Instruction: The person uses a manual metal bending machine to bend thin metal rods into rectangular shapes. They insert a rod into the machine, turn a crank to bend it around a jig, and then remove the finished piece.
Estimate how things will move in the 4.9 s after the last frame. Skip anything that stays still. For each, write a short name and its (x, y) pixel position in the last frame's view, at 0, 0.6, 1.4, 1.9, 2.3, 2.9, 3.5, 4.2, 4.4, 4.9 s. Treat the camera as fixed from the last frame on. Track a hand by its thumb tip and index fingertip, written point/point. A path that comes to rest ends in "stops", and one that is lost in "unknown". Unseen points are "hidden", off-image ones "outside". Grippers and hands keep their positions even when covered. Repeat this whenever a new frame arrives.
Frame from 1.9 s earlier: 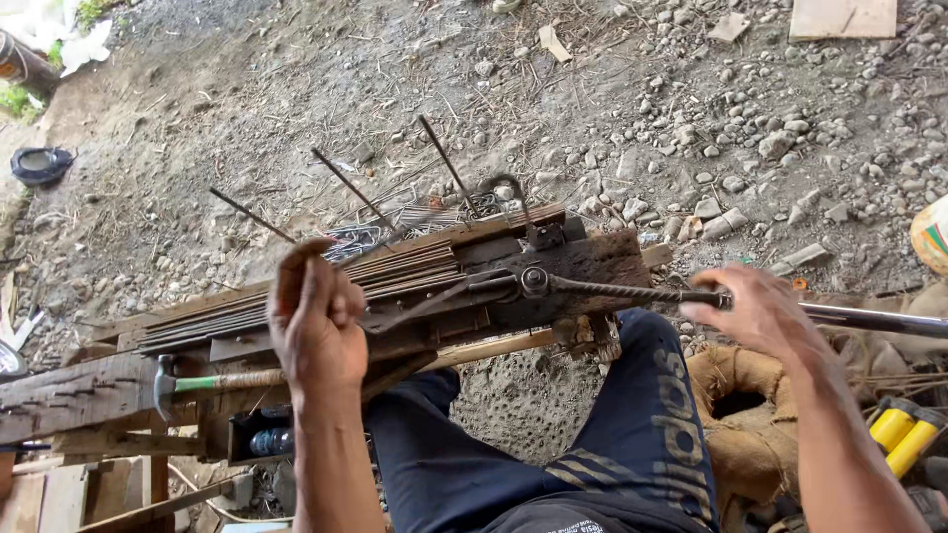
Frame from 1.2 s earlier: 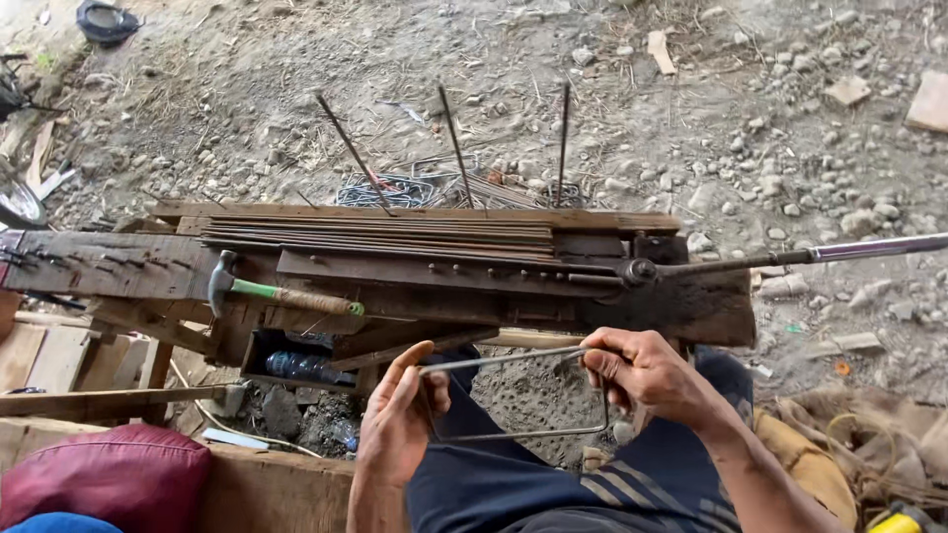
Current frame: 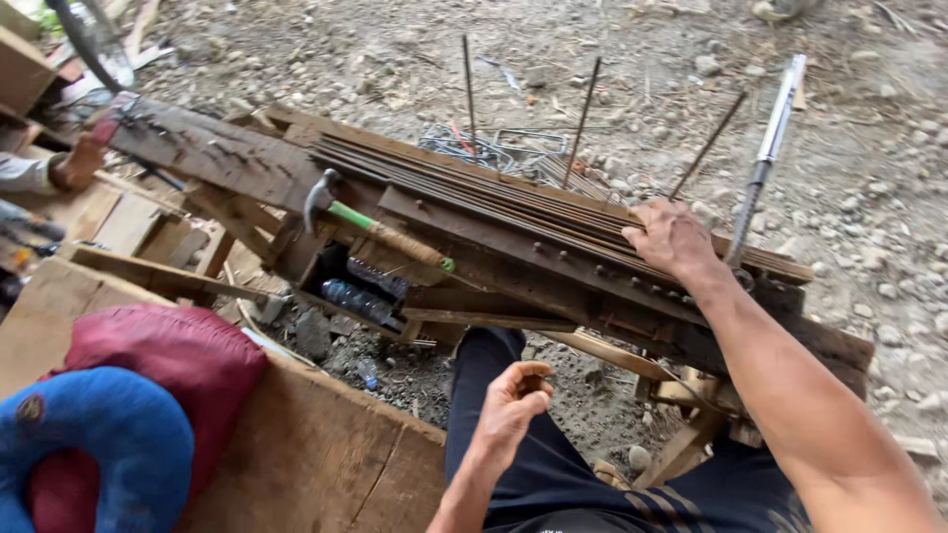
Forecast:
thin steel rod: hidden (488, 202) (713, 345) (705, 352) (690, 291) (887, 457) (561, 272) (550, 234) stops
left hand: (545, 402)/(549, 373) (548, 412)/(558, 386) (707, 364)/(719, 350) (696, 372)/(704, 356) (682, 393)/(690, 362) (601, 371)/(608, 348) (605, 299)/(609, 292) (553, 242)/(560, 232) stops
right hand: (624, 230)/(633, 214) (619, 234)/(622, 231) (695, 467)/(683, 461) (682, 475)/(665, 466) (663, 453)/(649, 437) (884, 469)/(862, 470) (762, 377)/(751, 370) (741, 316)/(742, 307) (787, 328)/(787, 317) (748, 313)/(752, 306)

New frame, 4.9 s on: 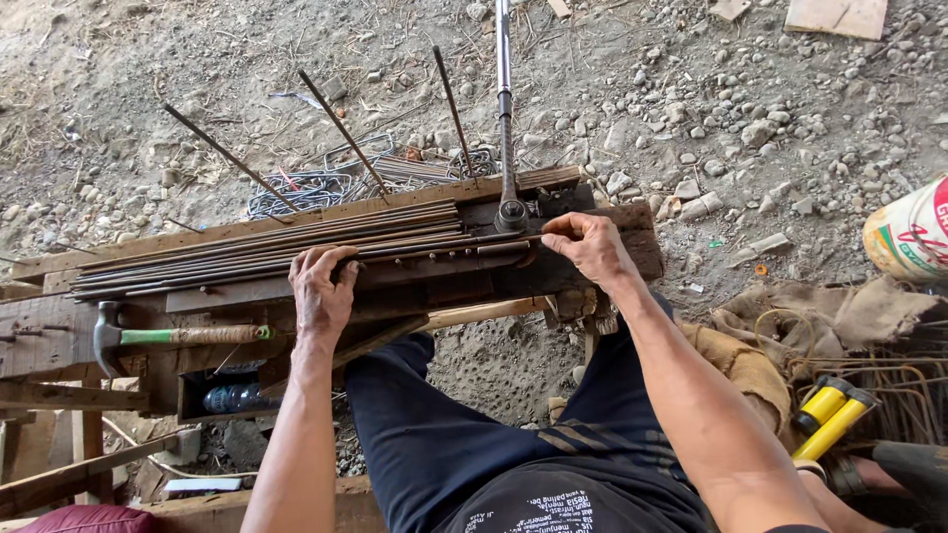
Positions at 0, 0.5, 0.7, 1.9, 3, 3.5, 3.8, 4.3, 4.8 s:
thin steel rod: (338, 262) (336, 262) (336, 262) (334, 265) (337, 267) (357, 258) (344, 260) (334, 264) (325, 270)
bender lever with chrome handle: (505, 104) (505, 104) (505, 104) (505, 104) (527, 106) (651, 131) (664, 142) (683, 145) (747, 242)
right hand: (545, 236)/(547, 229) (544, 235)/(545, 232) (547, 238)/(550, 233) (548, 234)/(547, 230) (514, 170)/(519, 168) (661, 122)/(653, 120) (670, 136)/(676, 138) (700, 157)/(708, 151) (733, 254)/(775, 265)

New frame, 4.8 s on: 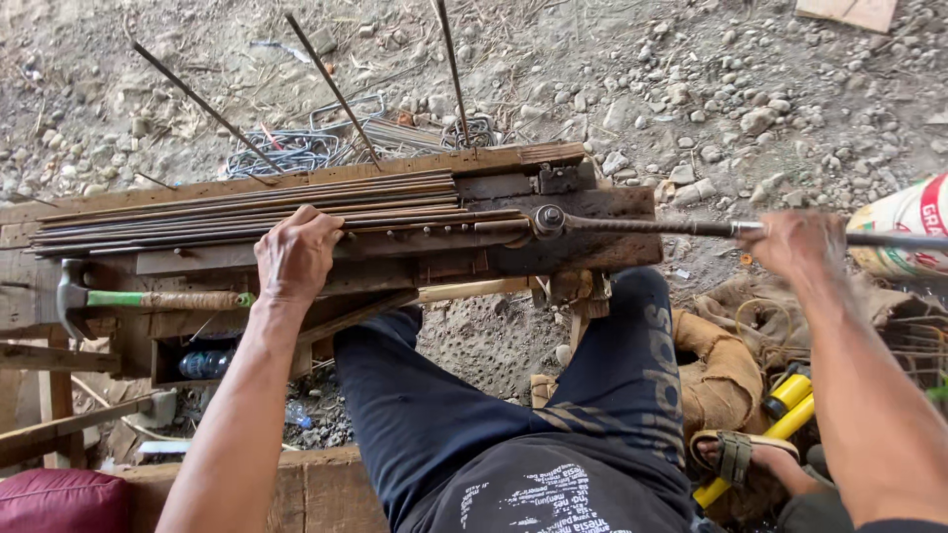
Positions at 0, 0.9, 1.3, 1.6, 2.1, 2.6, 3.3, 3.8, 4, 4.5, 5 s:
thin steel rod: (311, 235) (312, 237) (308, 234) (311, 233) (447, 117) (660, 150) (690, 216) (649, 209) (648, 199) (616, 209) (604, 210)
bender lever with chrome handle: (745, 230) (739, 233) (505, 73) stops
left hand: (338, 233)/(340, 223) (338, 236)/(340, 224) (336, 235)/(340, 226) (337, 235)/(343, 223) (414, 165)/(432, 151) (526, 267)/(536, 239) (335, 307)/(336, 289) (336, 262)/(338, 246) (365, 248)/(361, 221) (391, 255)/(389, 231) (395, 256)/(390, 229)
right hand: (729, 241)/(769, 254) (742, 259)/(753, 223) (599, 221)/(606, 209) (529, 232)/(539, 240) (579, 204)/(562, 180) (667, 190)/(659, 177) (680, 221)/(677, 214) (655, 218)/(655, 210) (653, 209)/(650, 203) (611, 215)/(610, 209) (611, 217)/(610, 205)

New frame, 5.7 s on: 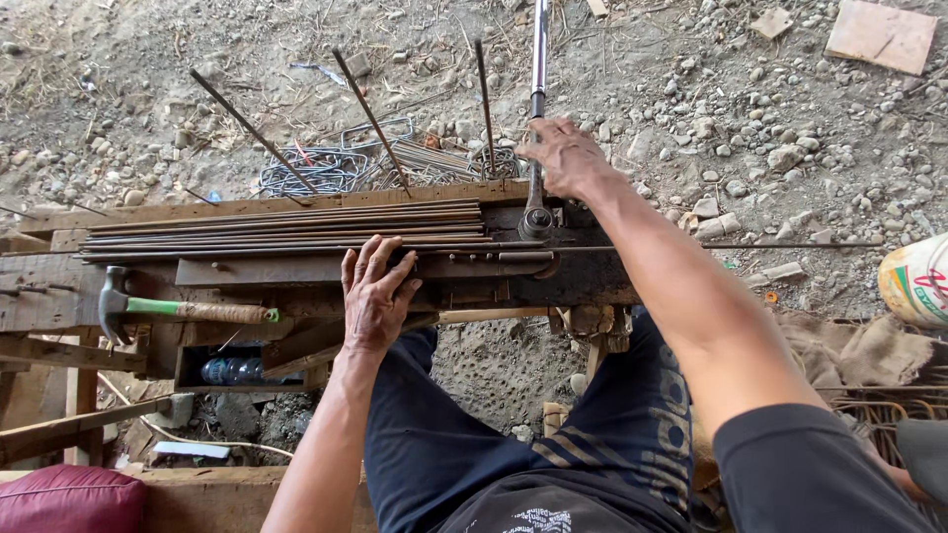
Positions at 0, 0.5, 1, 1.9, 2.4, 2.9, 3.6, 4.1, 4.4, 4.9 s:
thin steel rod: (630, 247) (622, 249) (638, 248) (643, 273) (602, 358) (579, 406) (539, 402) (565, 394) (556, 417) (569, 402)
bender lever with chrome handle: (538, 107) (609, 114) (661, 127) (728, 175) (765, 273) (766, 303) (763, 355) (757, 322) (766, 326) (763, 295)
left hand: (423, 285)/(415, 256) (417, 280)/(416, 257) (418, 281)/(416, 257) (413, 281)/(413, 257) (447, 322)/(438, 289) outside outside outside outside outside
right hand: (555, 164)/(528, 156) (600, 144)/(594, 143) (662, 147)/(654, 138) (720, 192)/(712, 183) (721, 286)/(763, 295) (753, 307)/(757, 325) (714, 357)/(756, 374) (721, 324)/(758, 343) (722, 326)/(758, 336) (724, 305)/(757, 292)

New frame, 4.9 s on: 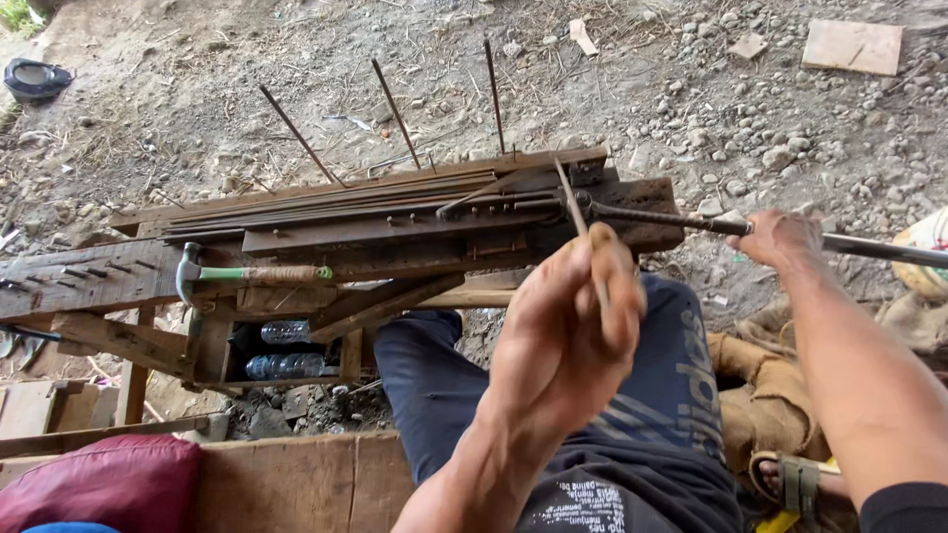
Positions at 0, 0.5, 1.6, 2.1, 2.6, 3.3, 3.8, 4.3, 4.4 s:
thin steel rod: (575, 207) (525, 187) (548, 171) (599, 168) (626, 196) (607, 206) (596, 202) (595, 201) (591, 193)
bender lever with chrome handle: (755, 231) (545, 94) stops
left hand: (595, 275)/(605, 265) (635, 387)/(634, 380) (579, 335)/(582, 314) (482, 200)/(502, 200) (506, 254)/(522, 263) (518, 264)/(511, 239) (513, 267)/(505, 245) (510, 267)/(501, 242) (502, 265)/(497, 240)
right hand: (722, 244)/(751, 233) (588, 250)/(553, 241) (600, 244)/(580, 237) (696, 195)/(672, 210) (692, 211)/(678, 213) (640, 203)/(644, 210) (628, 194)/(629, 201) stops

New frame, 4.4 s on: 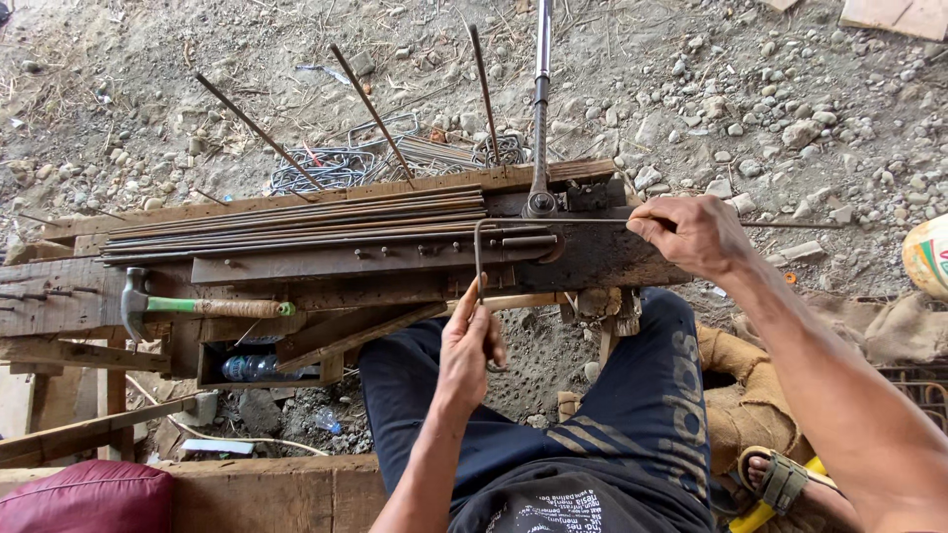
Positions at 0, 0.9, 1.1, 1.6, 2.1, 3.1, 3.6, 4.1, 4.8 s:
thin steel rod: (590, 221) (590, 230) (582, 228) (585, 229) (591, 229) (576, 230) (577, 231) (575, 244) (558, 269)
bender lever with chrome handle: (541, 89) (541, 89) (541, 89) (541, 89) (541, 89) (715, 132) (715, 135) (757, 185) (779, 310)
left hand: (482, 309)/(478, 275) (488, 323)/(480, 282) (493, 322)/(488, 280) (491, 318)/(487, 278) (489, 318)/(486, 280) (489, 321)/(480, 282) (491, 362)/(475, 300) (485, 366)/(485, 289) (487, 364)/(484, 295)
right hand: (633, 221)/(634, 231) (629, 229)/(631, 239) (627, 226)/(628, 237) (623, 226)/(629, 238) (567, 155)/(541, 142) (718, 147)/(717, 142) (713, 137)/(707, 126) (763, 158)/(769, 174) (748, 314)/(775, 324)

